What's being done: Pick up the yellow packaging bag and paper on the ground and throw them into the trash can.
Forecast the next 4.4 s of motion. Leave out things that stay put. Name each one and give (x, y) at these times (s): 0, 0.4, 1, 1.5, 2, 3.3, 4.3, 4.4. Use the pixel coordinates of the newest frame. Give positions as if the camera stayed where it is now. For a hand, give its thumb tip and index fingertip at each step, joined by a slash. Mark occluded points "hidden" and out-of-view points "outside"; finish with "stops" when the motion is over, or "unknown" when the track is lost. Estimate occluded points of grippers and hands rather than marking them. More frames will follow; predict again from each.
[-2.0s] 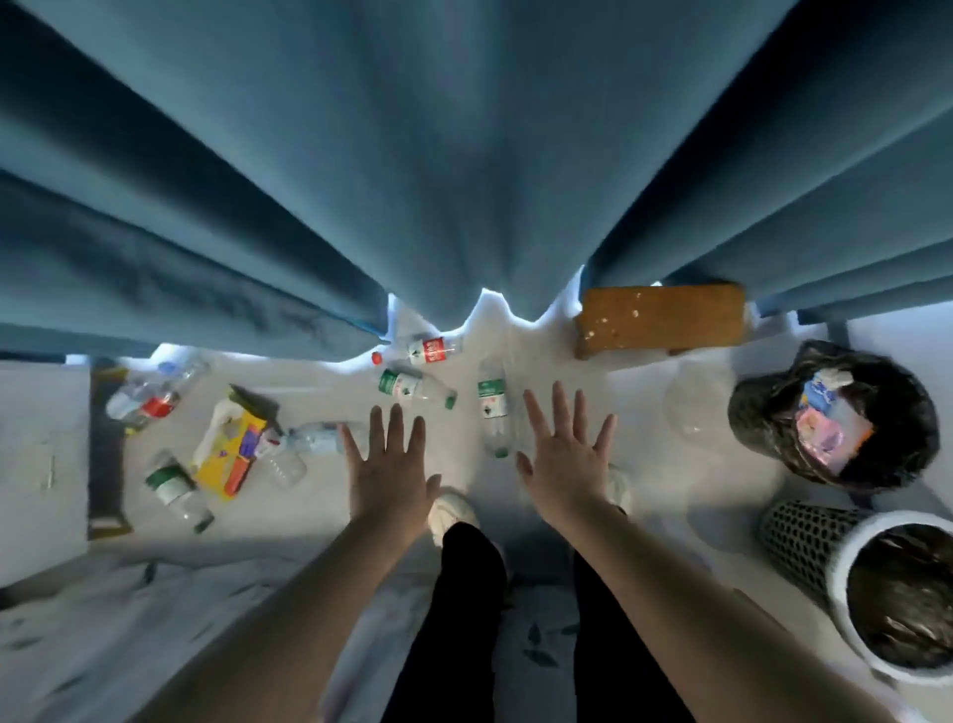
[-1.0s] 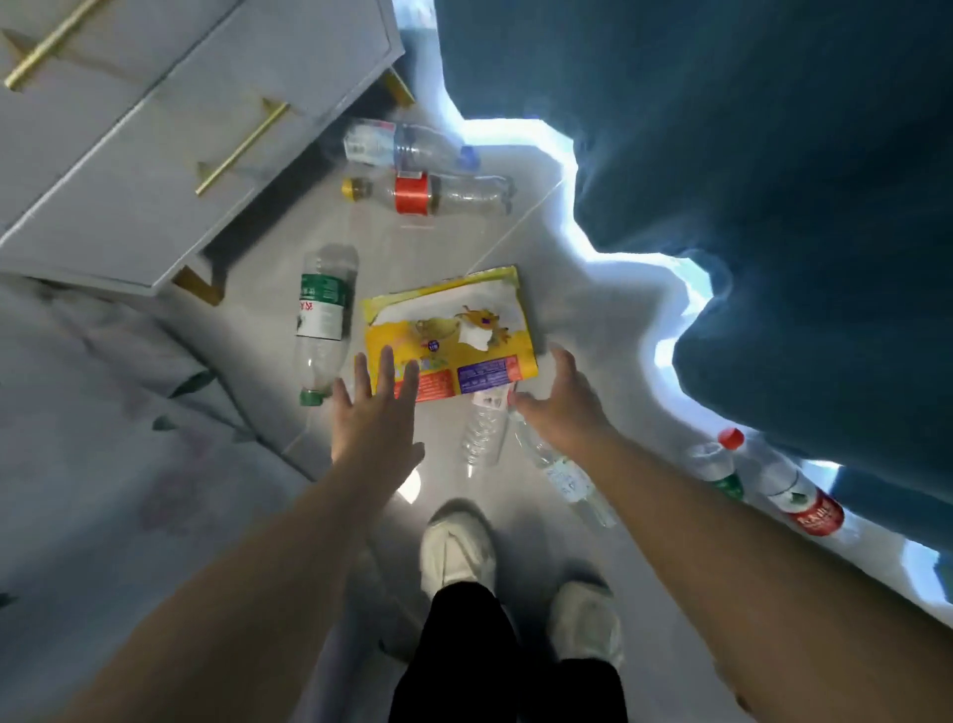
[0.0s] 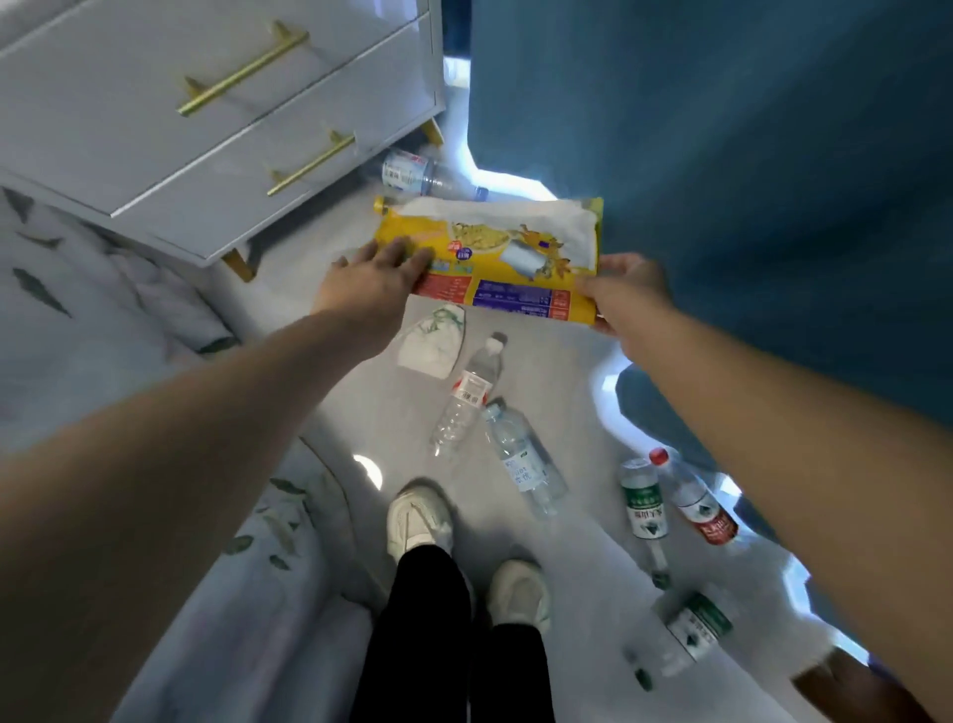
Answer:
yellow packaging bag: (491, 259) (547, 307) (541, 323) (590, 301) hidden hidden hidden outside
white tissue paper: (433, 341) (433, 341) (435, 354) (419, 331) hidden hidden hidden outside
left hand: (402, 288)/(425, 239) (446, 372)/(428, 320) (427, 366)/(430, 342) (401, 361)/(421, 301) unknown
right hand: (571, 274)/(586, 261) (611, 338)/(617, 329) (595, 351)/(597, 341) (726, 363)/(732, 341) unknown

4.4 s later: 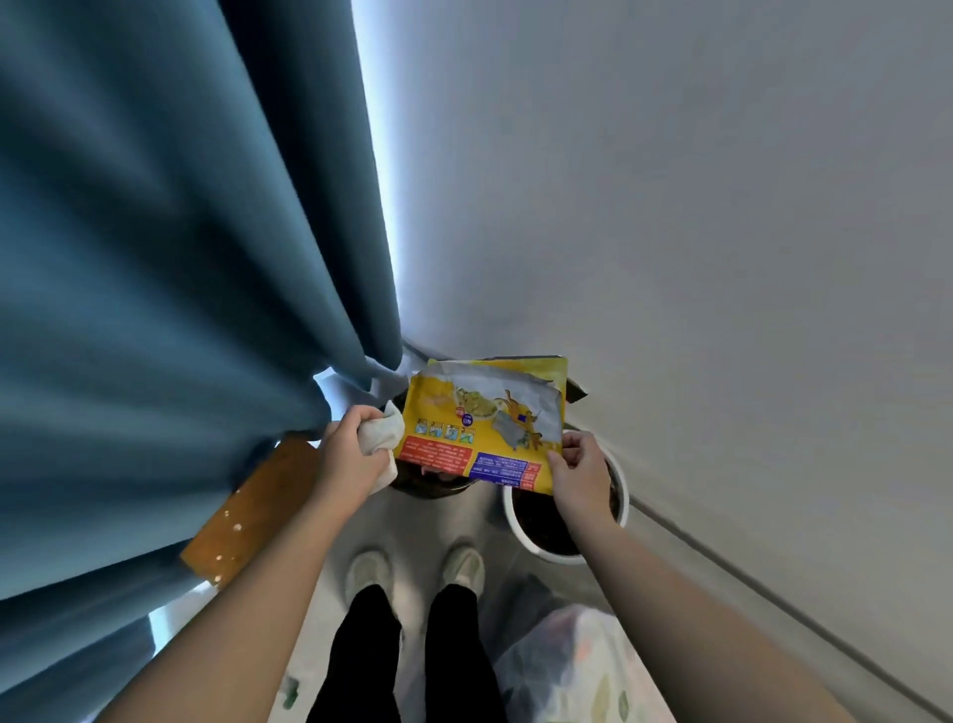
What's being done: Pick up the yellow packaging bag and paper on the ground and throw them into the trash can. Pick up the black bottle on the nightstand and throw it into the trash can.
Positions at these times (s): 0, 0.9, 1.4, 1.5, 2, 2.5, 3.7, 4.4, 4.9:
yellow packaging bag: (484, 422) (509, 438) (436, 417) (428, 419) (428, 423) (421, 427) stops
white tissue paper: (381, 437) (441, 438) hidden hidden hidden hidden hidden hidden hidden
left hand: (376, 455)/(383, 420) (433, 444)/(441, 416) (391, 417)/(385, 414) (387, 420)/(378, 416) (430, 453)/(436, 419) (427, 449)/(435, 417) outside unknown
right hand: (550, 446)/(554, 442) (554, 457)/(554, 448) (485, 440)/(488, 435) (474, 439)/(483, 431) (450, 453)/(448, 422) (451, 455)/(453, 424) outside unknown

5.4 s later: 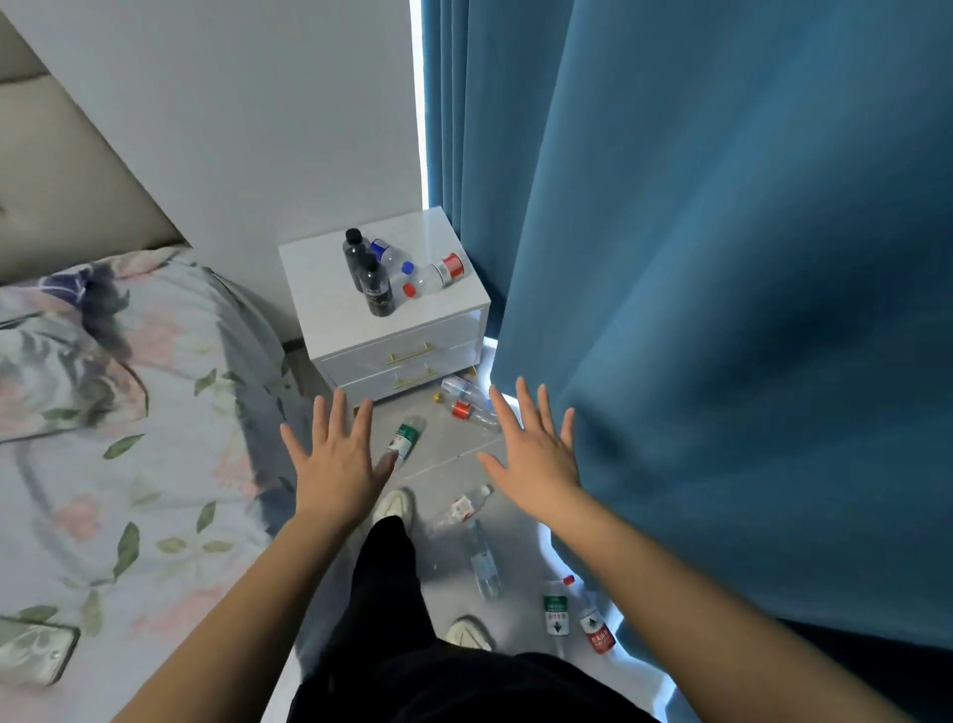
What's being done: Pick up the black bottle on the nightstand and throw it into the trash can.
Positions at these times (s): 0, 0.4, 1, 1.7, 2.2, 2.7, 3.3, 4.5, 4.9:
black bottle: (357, 258) (357, 258) (357, 258) (355, 258) (412, 258) (546, 428) outside outside outside
black bottle: (377, 285) (377, 285) (377, 285) (384, 278) (461, 301) (602, 511) outside outside outside
left hand: (396, 441)/(363, 391) (333, 275)/(322, 239) (349, 254)/(365, 219) (348, 256)/(358, 235) (411, 268)/(423, 221) (544, 449)/(583, 380) outside outside outside
right hand: (483, 444)/(498, 381) (392, 293)/(401, 248) (368, 281)/(369, 251) (374, 271)/(383, 250) (445, 294)/(470, 270) (579, 508)/(647, 481) outside outside outside

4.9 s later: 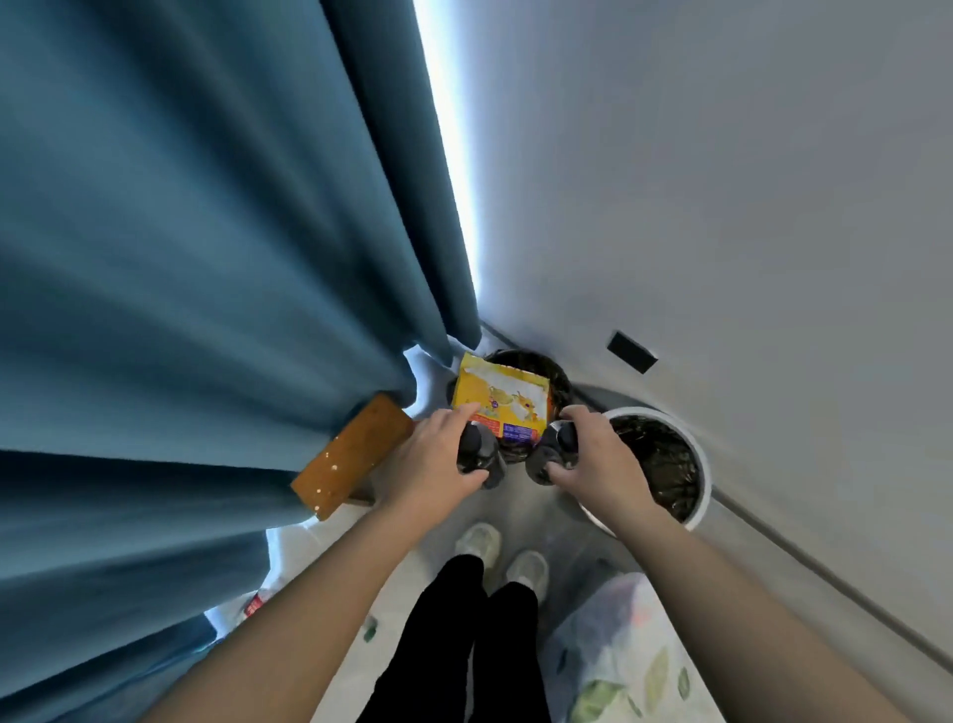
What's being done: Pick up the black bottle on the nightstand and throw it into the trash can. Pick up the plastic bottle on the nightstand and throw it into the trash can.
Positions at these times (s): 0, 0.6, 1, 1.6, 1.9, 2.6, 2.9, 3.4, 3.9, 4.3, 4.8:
black bottle: (481, 452) (629, 450) (625, 456) (620, 456) hidden hidden hidden hidden hidden hidden hidden
black bottle: (552, 450) (662, 470) (644, 466) (642, 473) (646, 467) hidden hidden hidden hidden hidden hidden
left hand: (488, 470)/(480, 402) (623, 460)/(632, 430) (611, 459)/(624, 443) (607, 449)/(617, 434) (617, 464)/(627, 432) (500, 482)/(467, 402) (253, 644)/(178, 585) outside outside outside outside
right hand: (545, 462)/(559, 412) (653, 480)/(671, 456) (636, 476)/(652, 455) (636, 484)/(652, 463) (638, 484)/(657, 454) (537, 490)/(564, 411) (341, 610)/(320, 505) outside outside outside outside

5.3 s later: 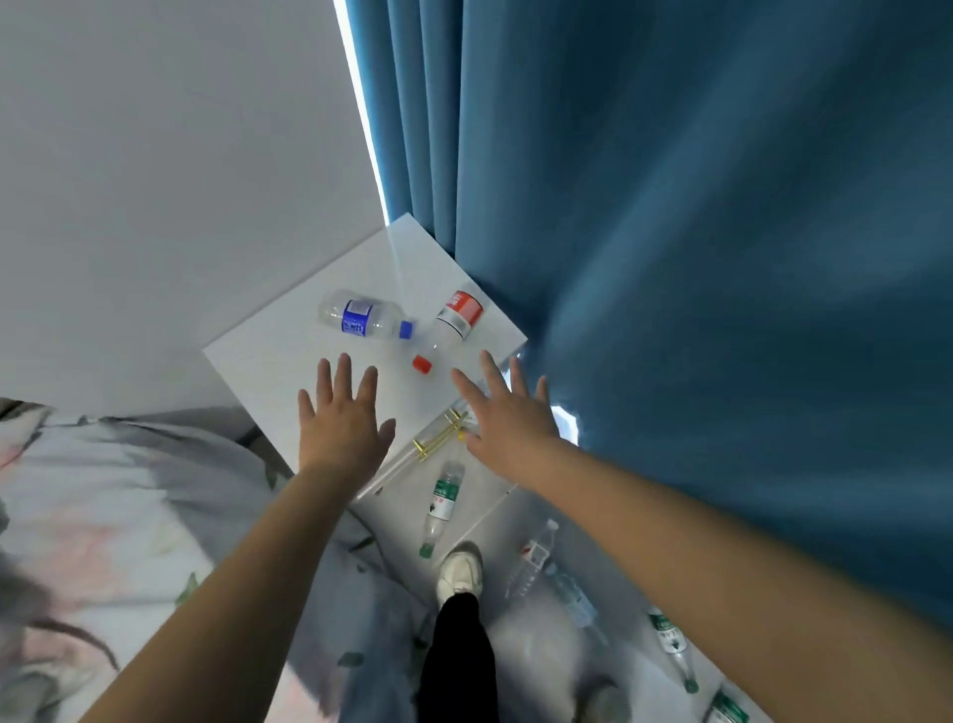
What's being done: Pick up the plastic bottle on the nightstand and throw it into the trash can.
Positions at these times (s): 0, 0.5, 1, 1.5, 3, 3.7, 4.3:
clear bottle with blue label and cap: (362, 318) (358, 312) (351, 301) (348, 303) outside outside outside
clear bottle with red-white label and red cap: (450, 326) (451, 322) (442, 315) (440, 321) outside outside outside
left hand: (392, 411)/(367, 360) (399, 326)/(393, 294) (378, 338)/(374, 313) (366, 338)/(363, 303) outside outside outside
right hand: (467, 426)/(458, 361) (432, 349)/(432, 305) (432, 347)/(438, 303) (438, 348)/(454, 298) outside outside outside

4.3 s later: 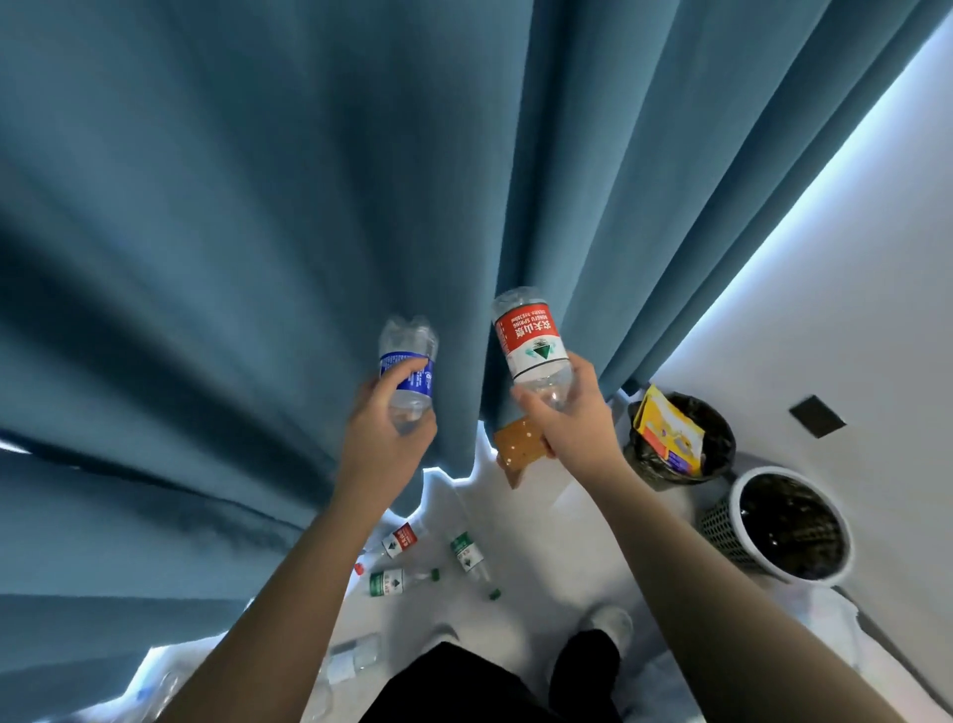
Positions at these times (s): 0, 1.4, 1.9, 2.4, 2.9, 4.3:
clear bottle with blue label and cap: (407, 371) (803, 460) (761, 505) (752, 512) (743, 520) hidden
clear bottle with red-white label and red cap: (533, 346) (839, 512) (777, 536) (762, 547) (762, 541) hidden
left hand: (430, 412)/(429, 361) (800, 462)/(786, 446) (754, 510)/(762, 503) (735, 515)/(734, 517) (740, 528)/(740, 523) (812, 396)/(772, 356)
right hand: (518, 389)/(553, 358) (829, 520)/(849, 532) (782, 536)/(786, 545) (762, 545)/(768, 551) (770, 551)/(773, 547) (836, 413)/(839, 363)

